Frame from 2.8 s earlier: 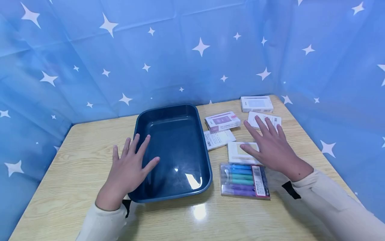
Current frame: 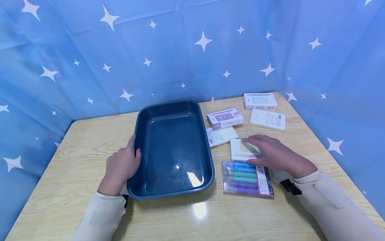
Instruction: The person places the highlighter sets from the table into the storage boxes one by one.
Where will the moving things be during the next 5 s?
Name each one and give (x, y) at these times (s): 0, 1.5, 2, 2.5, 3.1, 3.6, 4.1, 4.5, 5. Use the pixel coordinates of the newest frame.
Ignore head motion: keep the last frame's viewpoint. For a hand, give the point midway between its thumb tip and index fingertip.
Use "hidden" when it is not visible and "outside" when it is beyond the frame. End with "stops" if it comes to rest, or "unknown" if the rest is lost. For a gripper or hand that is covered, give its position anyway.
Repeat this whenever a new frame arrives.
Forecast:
white box with pale yellow panel: (245, 149) (246, 149) (246, 148) (244, 146) (236, 148) (225, 153) (212, 156) (206, 158) (202, 160)
right hand: (250, 151) (250, 150) (250, 149) (248, 148) (241, 151) (229, 156) (216, 159) (210, 160) (205, 162)

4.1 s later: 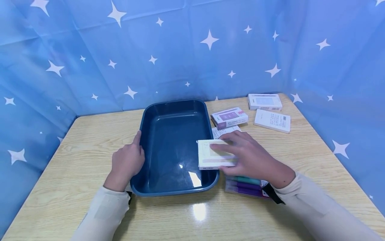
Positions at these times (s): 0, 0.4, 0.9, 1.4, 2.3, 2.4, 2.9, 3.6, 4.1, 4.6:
white box with pale yellow panel: (217, 155) (210, 157) (206, 159) (201, 159) (187, 163) (187, 165) (188, 168) (189, 170) stops
right hand: (221, 158) (215, 159) (209, 161) (205, 163) (188, 167) (188, 169) (190, 172) (192, 174) (192, 176) (194, 176)

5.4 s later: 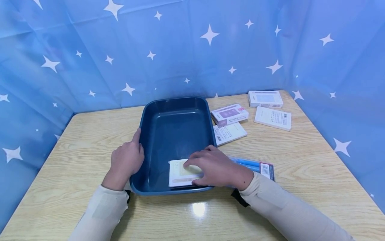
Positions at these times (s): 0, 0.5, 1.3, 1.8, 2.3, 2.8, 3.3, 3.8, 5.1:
clear pack of blue, green and purple highlighters: (254, 168) (254, 168) (254, 168) (254, 168) (239, 176) (239, 176) (240, 176) (240, 173) (239, 168)
right hand: (193, 175) (192, 171) (215, 166) (227, 166) (233, 174) (236, 178) (236, 178) (236, 173) (237, 169)

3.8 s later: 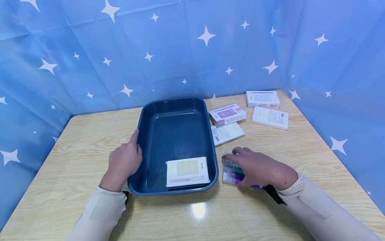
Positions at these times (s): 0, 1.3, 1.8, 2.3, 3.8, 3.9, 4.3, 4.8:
clear pack of blue, green and purple highlighters: (238, 172) (237, 168) (237, 168) (237, 167) (236, 151) (236, 151) (236, 146) (231, 147)
right hand: (234, 173) (235, 168) (235, 168) (235, 167) (232, 151) (232, 151) (233, 146) (229, 147)

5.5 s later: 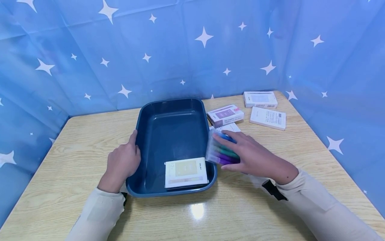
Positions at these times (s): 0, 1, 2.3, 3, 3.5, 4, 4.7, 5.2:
clear pack of blue, green and purple highlighters: (226, 151) (219, 153) (212, 148) (209, 148) (207, 147) (205, 147) (203, 146) (199, 144)
right hand: (223, 153) (216, 153) (211, 152) (210, 152) (208, 152) (207, 152) (205, 151) (201, 148)

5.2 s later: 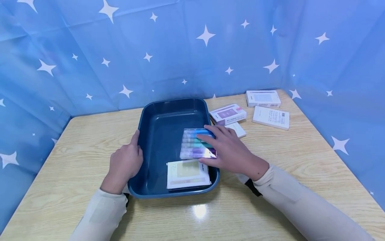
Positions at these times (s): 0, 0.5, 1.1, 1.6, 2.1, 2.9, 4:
clear pack of blue, green and purple highlighters: (201, 145) (196, 143) (191, 143) (189, 142) (187, 145) (187, 146) hidden
right hand: (203, 148) (198, 148) (192, 147) (190, 146) (187, 148) (186, 150) unknown

